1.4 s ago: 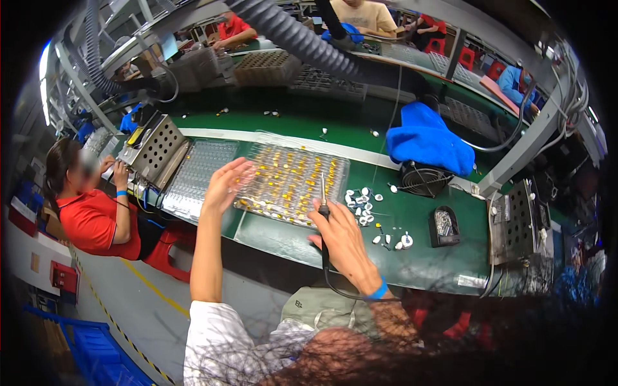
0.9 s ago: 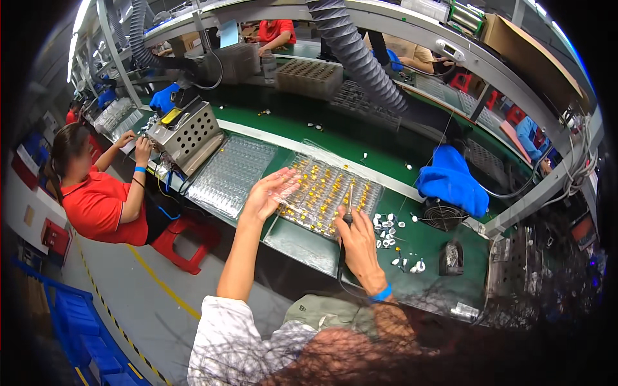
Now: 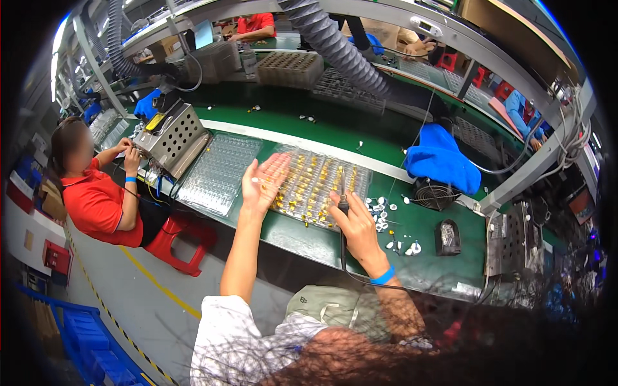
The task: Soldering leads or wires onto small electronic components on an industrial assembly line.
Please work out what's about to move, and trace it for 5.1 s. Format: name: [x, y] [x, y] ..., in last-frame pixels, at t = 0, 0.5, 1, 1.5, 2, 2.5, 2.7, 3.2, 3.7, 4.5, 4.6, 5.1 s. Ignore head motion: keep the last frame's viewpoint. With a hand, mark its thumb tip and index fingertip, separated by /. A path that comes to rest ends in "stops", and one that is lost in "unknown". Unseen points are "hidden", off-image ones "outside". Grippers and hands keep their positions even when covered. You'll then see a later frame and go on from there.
soldering iron: [344, 207] [365, 213] [381, 200] [343, 230] [365, 214] [402, 258] [405, 258] [409, 259] [403, 267] [402, 276] [401, 273] [406, 265]
empty clear plastic tray: [317, 185] [321, 165] [311, 148] [295, 187] [289, 160] [206, 116] [218, 169] stops
left hand: [256, 159]/[279, 155] [252, 161]/[251, 148] [232, 169]/[223, 153] [219, 154]/[250, 155] [236, 175]/[242, 161] [176, 168]/[175, 150] [190, 202]/[202, 182] [208, 189]/[208, 185] [349, 142]/[357, 135] [345, 127]/[347, 124] [337, 131]/[339, 129] [362, 176]/[365, 168]
right hand: [341, 217]/[333, 207] [356, 221]/[351, 210] [370, 211]/[369, 196] [338, 235]/[334, 233] [354, 219]/[351, 208] [383, 259]/[385, 253] [389, 259]/[392, 255] [393, 261]/[395, 254] [384, 271]/[390, 263] [382, 279]/[386, 271] [384, 275]/[387, 267] [390, 267]/[396, 259]

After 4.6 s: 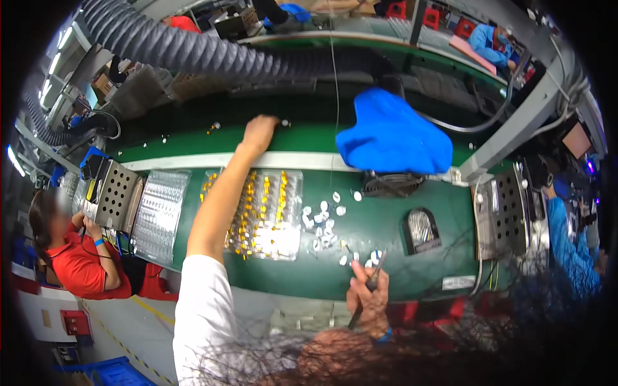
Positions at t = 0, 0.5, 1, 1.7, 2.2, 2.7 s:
soldering iron: [372, 283] [373, 278] [417, 283] [415, 303] [390, 295] [389, 293]
thin solder wire: [337, 111] [337, 111] [337, 111] [351, 171] [350, 177] [348, 180]
left hand: [274, 125]/[276, 121] [300, 179]/[302, 168] [279, 201]/[281, 194] [371, 247]/[376, 244] [368, 250]/[374, 250] [368, 252]/[375, 250]
right hand: [352, 287]/[352, 281] [355, 281]/[357, 277] [396, 283]/[407, 277] [398, 317]/[415, 292] [380, 298]/[397, 288] [379, 297]/[394, 288]

